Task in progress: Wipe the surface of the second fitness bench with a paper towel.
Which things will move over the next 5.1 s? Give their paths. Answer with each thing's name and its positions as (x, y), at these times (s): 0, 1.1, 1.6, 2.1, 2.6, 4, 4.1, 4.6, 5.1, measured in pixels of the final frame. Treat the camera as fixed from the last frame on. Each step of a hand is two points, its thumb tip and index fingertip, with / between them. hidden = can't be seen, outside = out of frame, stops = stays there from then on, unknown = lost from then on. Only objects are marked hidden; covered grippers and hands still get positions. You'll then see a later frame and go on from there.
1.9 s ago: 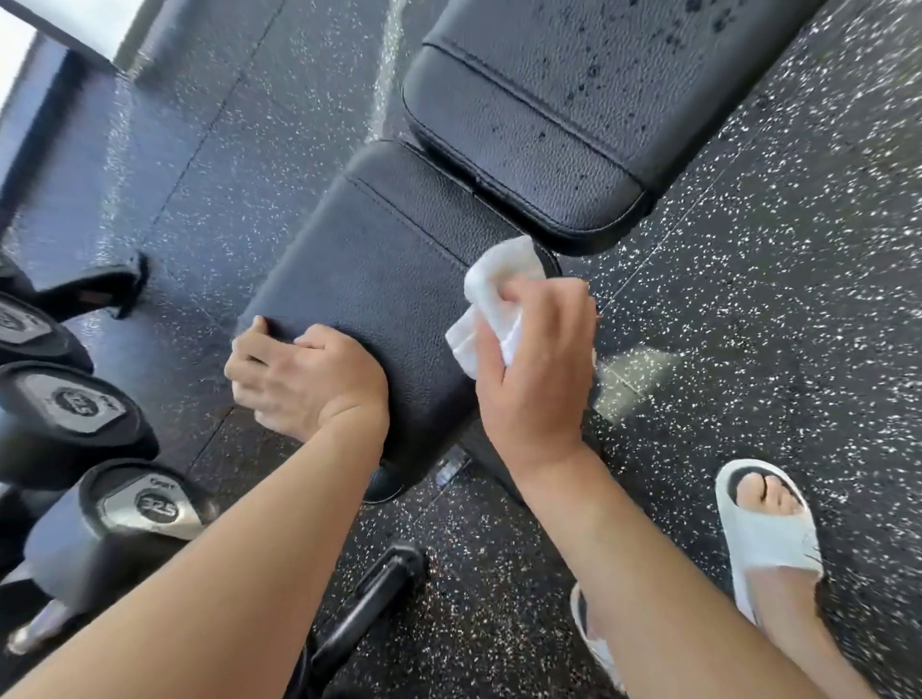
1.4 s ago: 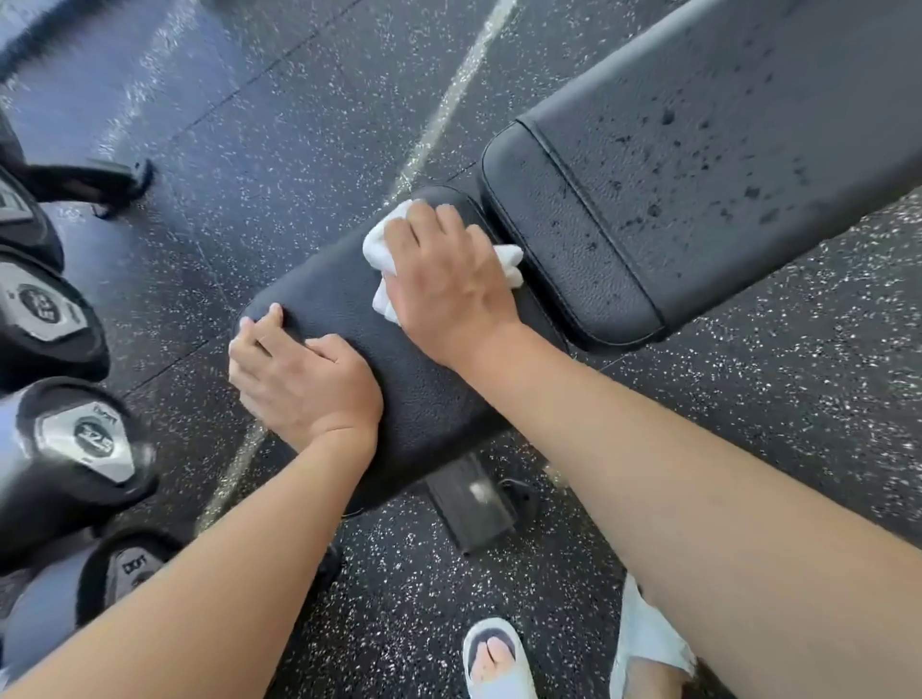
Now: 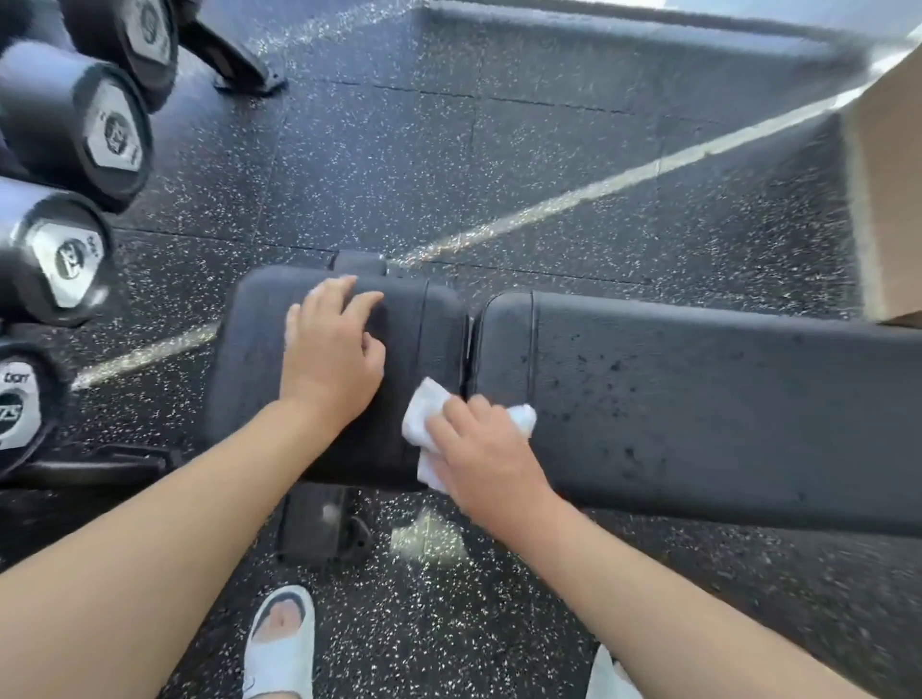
white paper towel: (444, 429) (511, 395) (501, 385) (512, 298) (528, 409) (491, 305) (540, 331) (490, 357) (548, 394)
left hand: (360, 342)/(368, 302) (424, 345)/(411, 298) (422, 345)/(409, 299) (424, 345)/(410, 300) (424, 344)/(412, 299) (425, 343)/(411, 299) (424, 344)/(410, 300) (424, 344)/(412, 299) (437, 355)/(437, 302)
right hand: (454, 459)/(450, 443) (510, 397)/(516, 390) (500, 399)/(503, 389) (503, 291)/(517, 288) (531, 410)/(533, 403) (484, 310)/(498, 304) (544, 329)/(554, 322) (485, 366)/(497, 363) (548, 401)/(555, 399)

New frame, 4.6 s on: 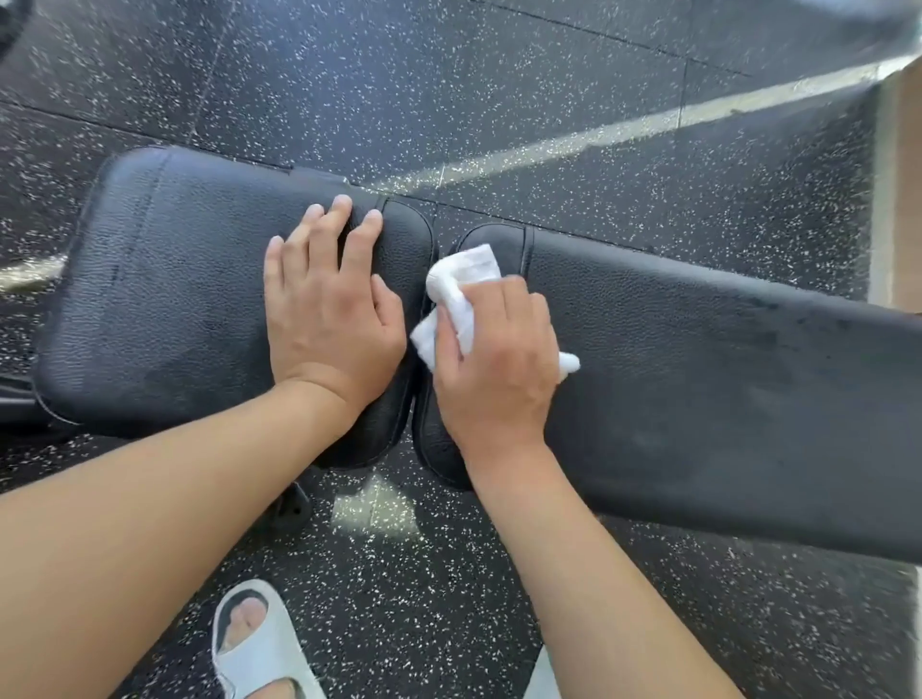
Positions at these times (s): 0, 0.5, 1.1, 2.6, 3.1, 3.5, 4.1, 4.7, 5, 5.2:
white paper towel: (461, 306) (532, 362) (889, 439) (905, 302) (613, 265) (655, 290) outside outside outside outside
left hand: (373, 279)/(362, 215) (389, 295)/(396, 223) (588, 332)/(565, 273) (586, 331)/(558, 271) (591, 319)/(553, 277) (577, 334)/(560, 276) (874, 342)/(857, 298) (879, 345)/(853, 302) (893, 349)/(854, 304) (891, 348)/(850, 306)
right hand: (454, 317)/(469, 315) (531, 371)/(540, 369) (888, 444)/(893, 447) (912, 301)/(910, 309) (601, 286)/(616, 277) (657, 304)/(665, 295) outside outside outside outside

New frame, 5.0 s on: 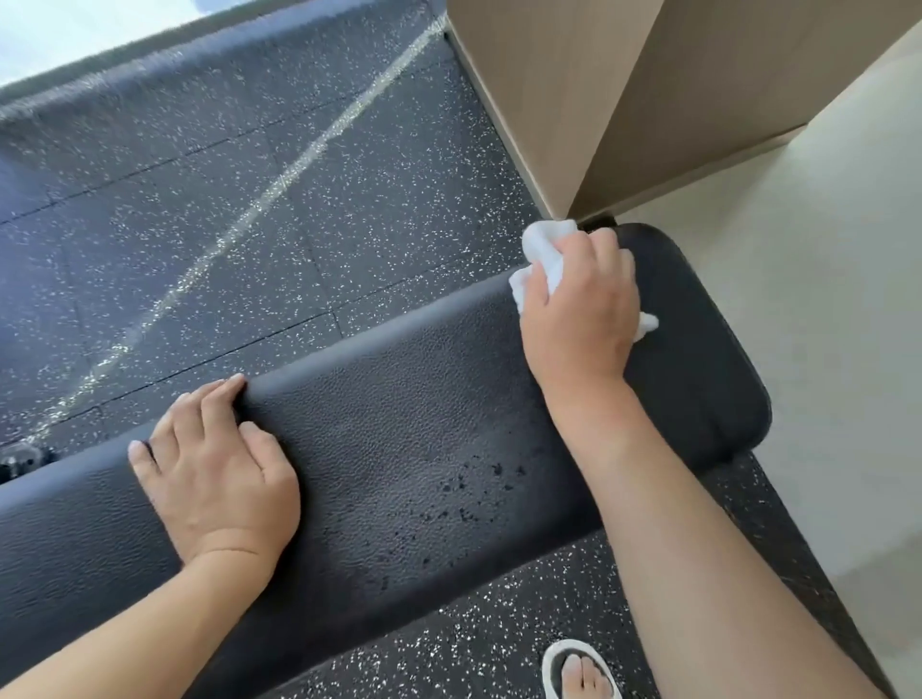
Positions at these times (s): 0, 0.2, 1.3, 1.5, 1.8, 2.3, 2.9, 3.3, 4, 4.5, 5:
white paper towel: (547, 265) (333, 345) (592, 405) (481, 446) (308, 529) (343, 500) (432, 444) (655, 377) (544, 225) (662, 354) (692, 255)
left hand: (248, 429)/(234, 388) (246, 430)/(234, 391) (246, 427)/(233, 387) (245, 427)/(237, 386) (235, 424)/(239, 379) (180, 518)/(204, 453) (203, 558)/(208, 484) (429, 420)/(430, 359) (485, 309)/(464, 287) (483, 314)/(460, 291) (493, 313)/(460, 291)
right hand: (536, 271)/(560, 268) (327, 365)/(341, 346) (579, 412)/(596, 402) (473, 465)/(490, 456) (296, 561)/(319, 543) (337, 520)/(362, 517) (426, 462)/(445, 445) (657, 385)/(668, 373) (539, 199)/(550, 202) (656, 366)/(660, 354) (686, 246)/(698, 250)

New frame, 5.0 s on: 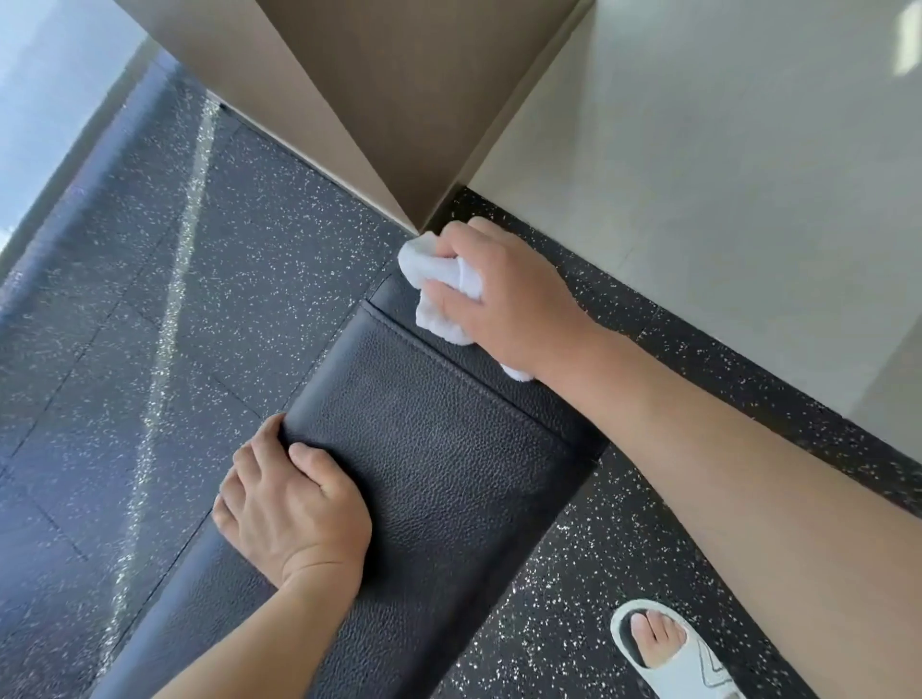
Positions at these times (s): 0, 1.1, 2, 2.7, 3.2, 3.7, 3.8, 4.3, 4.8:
white paper towel: (447, 285) (590, 443) outside outside outside outside outside outside (316, 654)
left hand: (299, 449)/(280, 425) (361, 533)/(358, 459) (355, 551)/(354, 477) outside outside outside outside outside outside
right hand: (435, 280)/(448, 277) (591, 449)/(606, 438) outside outside outside outside outside outside (306, 666)/(321, 646)

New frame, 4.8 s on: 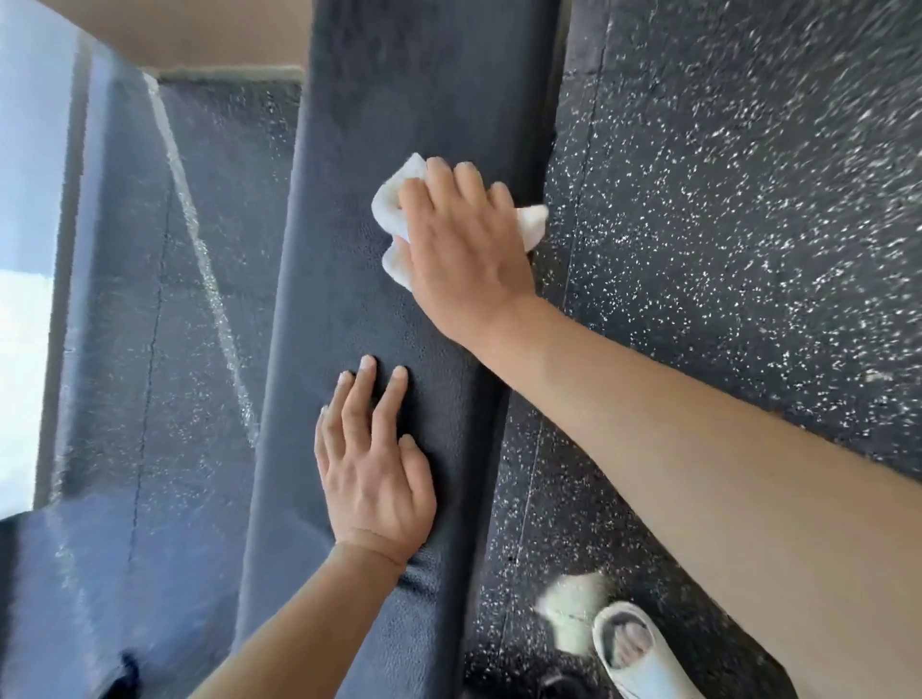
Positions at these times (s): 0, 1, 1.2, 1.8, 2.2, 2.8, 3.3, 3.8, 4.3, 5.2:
white paper towel: (418, 219) (326, 246) (309, 389) (254, 663) (244, 528) (230, 578) (236, 559) (237, 586) (280, 225) (277, 273)
left hand: (399, 436)/(390, 370) (398, 440)/(368, 386) (354, 495)/(331, 456) outside/(248, 685) (279, 642)/(236, 666) (277, 643)/(235, 668) (275, 645)/(235, 669) (282, 647)/(240, 664) (279, 282)/(278, 287) (286, 364)/(272, 376)
right hand: (414, 236)/(418, 209) (321, 251)/(334, 226) (315, 399)/(323, 381) (261, 675)/(266, 638) (222, 536)/(244, 513) (211, 587)/(229, 570) (215, 564)/(236, 542) (210, 594)/(237, 570) (258, 224)/(277, 211) (250, 270)/(275, 258)

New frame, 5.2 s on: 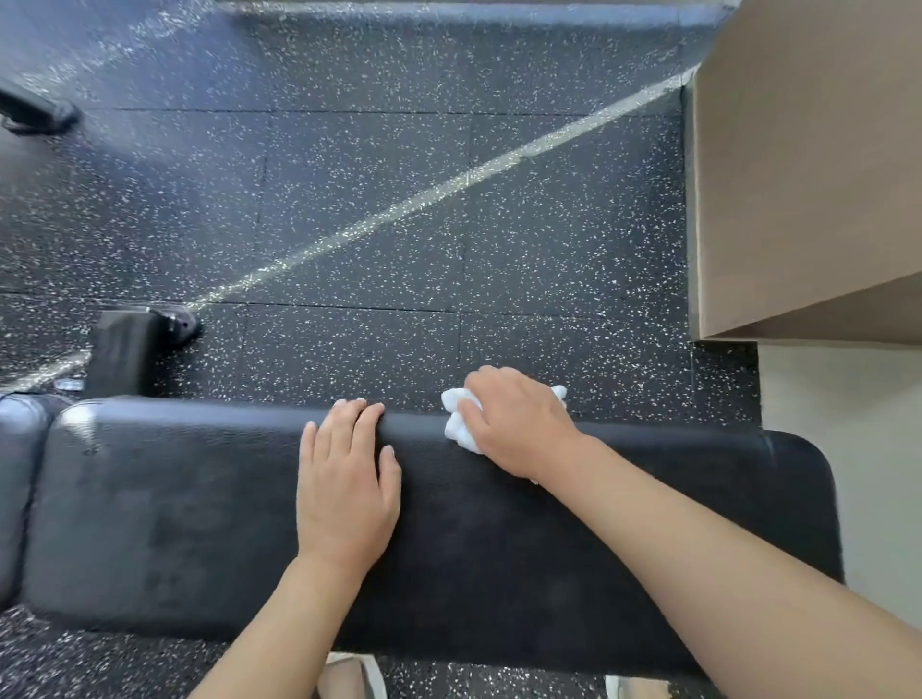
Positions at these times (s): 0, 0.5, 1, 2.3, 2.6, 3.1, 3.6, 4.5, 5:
white paper towel: (467, 418) (219, 406) (271, 409) (764, 500) (753, 396) (842, 535) (770, 417) (828, 508) (843, 620)
left hand: (382, 450)/(372, 413) (191, 477)/(186, 429) (252, 472)/(244, 428) (690, 435)/(674, 427) (701, 442)/(678, 429) (679, 443)/(669, 425) (674, 442)/(664, 424) (688, 437)/(668, 428) (684, 435)/(669, 427)
right hand: (467, 393)/(482, 407) (214, 381)/(234, 389) (271, 388)/(289, 398) (761, 511)/(778, 507) (779, 381)/(774, 377) (853, 536)/(838, 529) (770, 404)/(768, 407) (843, 515)/(840, 502) (858, 629)/(855, 612)

